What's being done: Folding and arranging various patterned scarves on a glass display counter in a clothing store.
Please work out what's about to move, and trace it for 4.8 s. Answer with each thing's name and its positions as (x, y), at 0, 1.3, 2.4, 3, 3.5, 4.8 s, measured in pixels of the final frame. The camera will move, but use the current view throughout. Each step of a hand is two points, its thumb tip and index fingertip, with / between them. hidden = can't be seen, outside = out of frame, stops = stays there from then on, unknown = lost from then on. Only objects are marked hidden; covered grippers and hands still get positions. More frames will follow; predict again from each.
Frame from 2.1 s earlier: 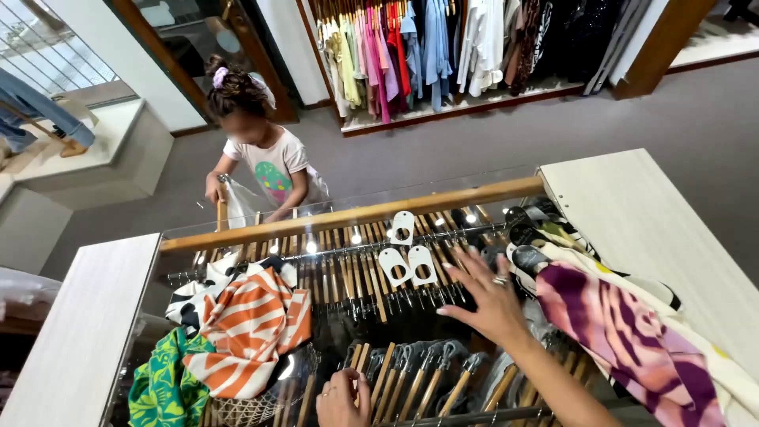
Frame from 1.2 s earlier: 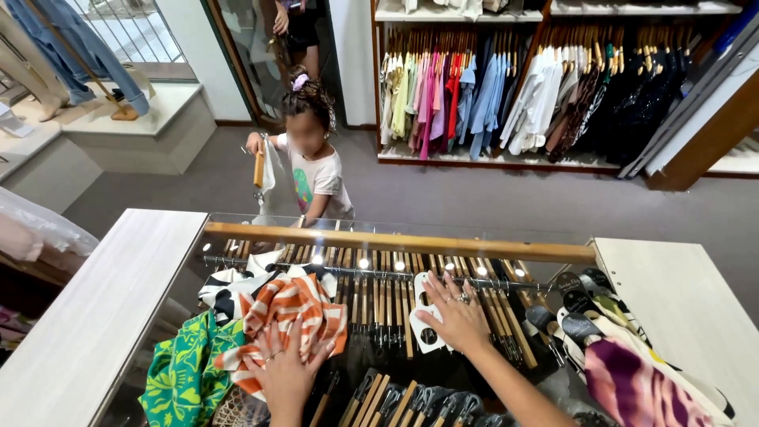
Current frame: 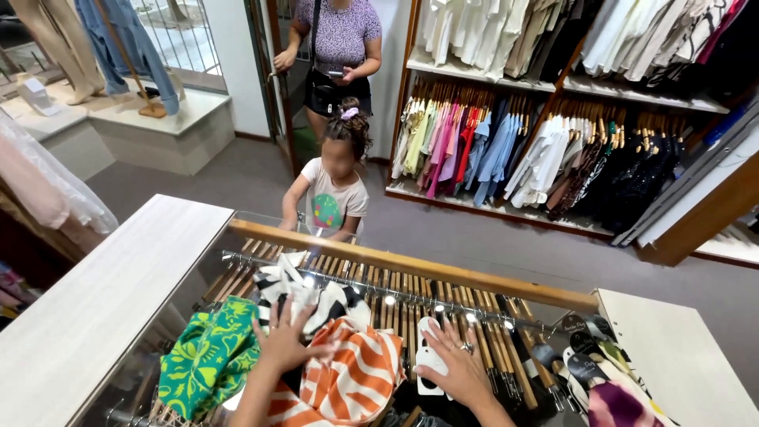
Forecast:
orange and white striped scarf: (342, 377) (311, 361) (308, 370) (308, 370) (308, 370) (271, 319)
black and white patterned scarf: (302, 297) (279, 309) (267, 326) stops
white scarf hanger tag: (429, 332) (427, 351) (427, 351) (427, 351) (435, 357) (410, 325)
white scarf hanger tag: (429, 371) (422, 357) (422, 357) (422, 357) (399, 351) (398, 359)
white and black scarf hanger tag: hidden (450, 390) (463, 399) (463, 399) hidden (432, 342)
left hand: (337, 349)/(314, 303) (344, 415)/(331, 352) (283, 395)/(275, 355) (301, 398)/(299, 359) outside/(406, 377) (271, 365)/(263, 357)
right hand: (414, 367)/(421, 328) (446, 382)/(451, 340) (489, 426)/(488, 399) outside/(429, 408) (437, 420)/(437, 384) (417, 370)/(418, 344)

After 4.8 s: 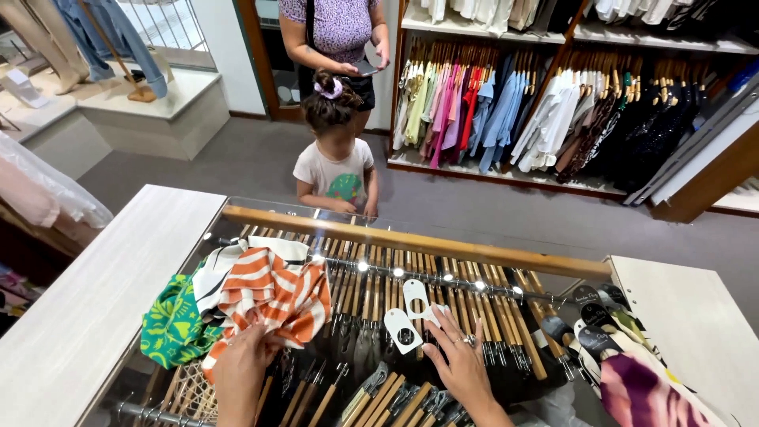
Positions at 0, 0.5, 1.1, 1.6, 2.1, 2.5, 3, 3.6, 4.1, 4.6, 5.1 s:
orange and white striped scarf: (273, 302) (291, 349) (470, 425) (529, 397) (578, 384) (470, 378) (403, 422) outside outside (395, 385) outside
left hand: (277, 348)/(268, 340) (407, 310)/(402, 316) (152, 231)/(191, 226) (7, 202)/(11, 186) (28, 258)/(48, 283) (84, 341)/(83, 327) (155, 365)/(144, 350) outside outside (204, 310)/(214, 288) outside
right hand: (423, 346)/(423, 319) (372, 354)/(403, 368) (511, 424)/(495, 384) (706, 423)/(670, 401) outside outside outside outside outside (728, 370)/(722, 354) outside

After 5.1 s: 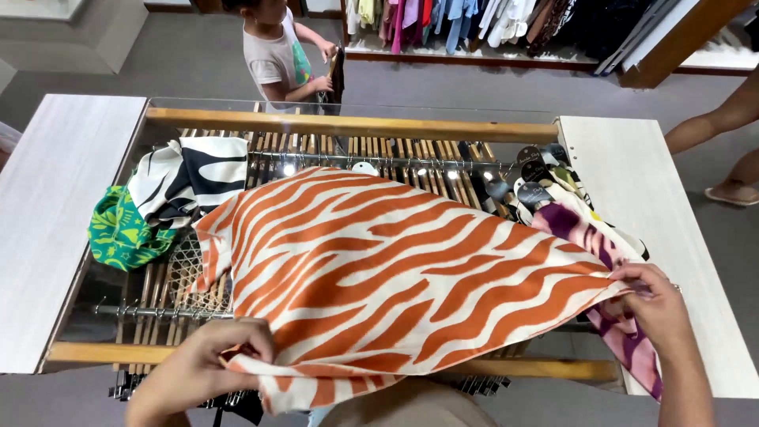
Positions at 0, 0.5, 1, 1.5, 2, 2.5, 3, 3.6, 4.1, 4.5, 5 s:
orange and white striped scarf: (379, 273) (399, 272) (392, 278) (396, 271) (391, 285) (383, 286) (394, 268) (387, 242) (382, 238) (387, 232) (381, 247)
left hand: (273, 381)/(271, 370) (372, 262)/(369, 265) (304, 256)/(310, 250) (249, 188)/(243, 197) (147, 234)/(160, 230) (79, 293)/(88, 281) (142, 211)/(146, 213) (315, 313)/(322, 282) (344, 304)/(341, 300) (338, 244)/(336, 247) (284, 329)/(274, 306)
right hand: (628, 305)/(612, 279) (621, 302)/(616, 292) (630, 308)/(614, 289) (619, 270)/(630, 271) (648, 255)/(660, 235) unknown

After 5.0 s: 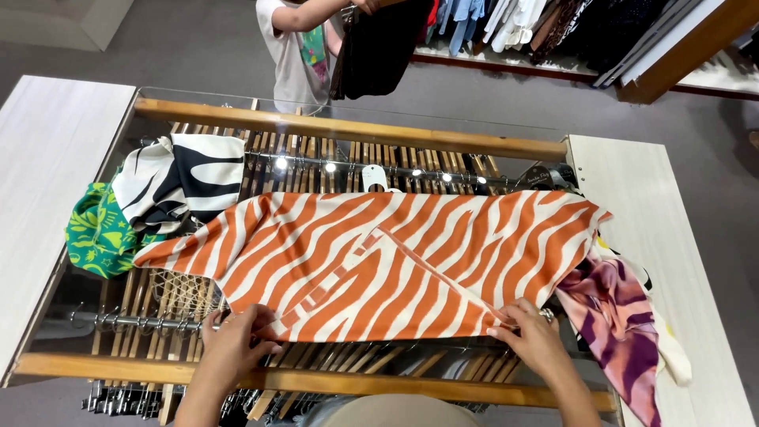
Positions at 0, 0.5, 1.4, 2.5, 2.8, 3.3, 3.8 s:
orange and white striped scarf: (385, 263) (386, 260) (385, 279) (388, 290) (384, 293) (373, 308) (202, 272)
left hand: (281, 347)/(270, 322) (279, 323)/(276, 317) (316, 339)/(309, 313) (386, 298)/(380, 264) (386, 326)/(399, 285) (345, 328)/(356, 318) (83, 315)/(119, 327)
right hand: (491, 326)/(498, 321) (502, 322)/(500, 319) (480, 332)/(477, 309) (411, 283)/(416, 278) (419, 276)/(424, 281) (427, 313)/(428, 316) (436, 217)/(425, 214)

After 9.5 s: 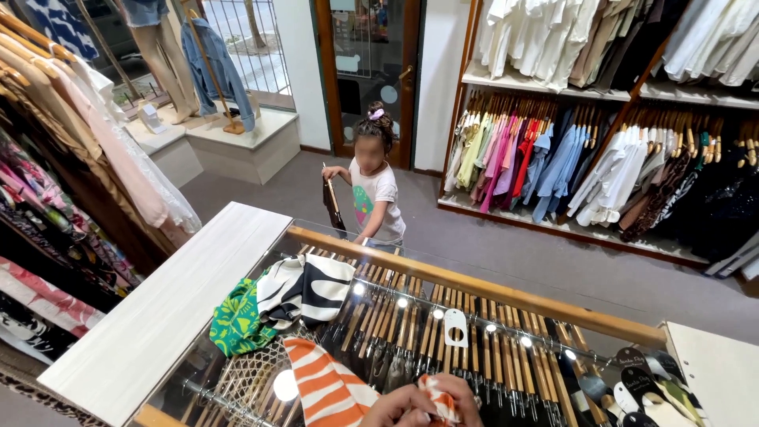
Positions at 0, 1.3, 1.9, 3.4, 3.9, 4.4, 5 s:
orange and white striped scarf: (344, 389) (412, 393) (471, 397) outside outside stops
white and black scarf hanger tag: hidden (440, 329) (477, 255) (617, 355) stops
left hand: (427, 408)/(433, 413) (420, 334)/(434, 336) (446, 265)/(464, 266) unknown
right hand: (429, 408)/(424, 407) (451, 366)/(448, 339) (567, 348)/(494, 250) (610, 364)/(634, 348) outside outside/(464, 394) (461, 357)/(458, 331)

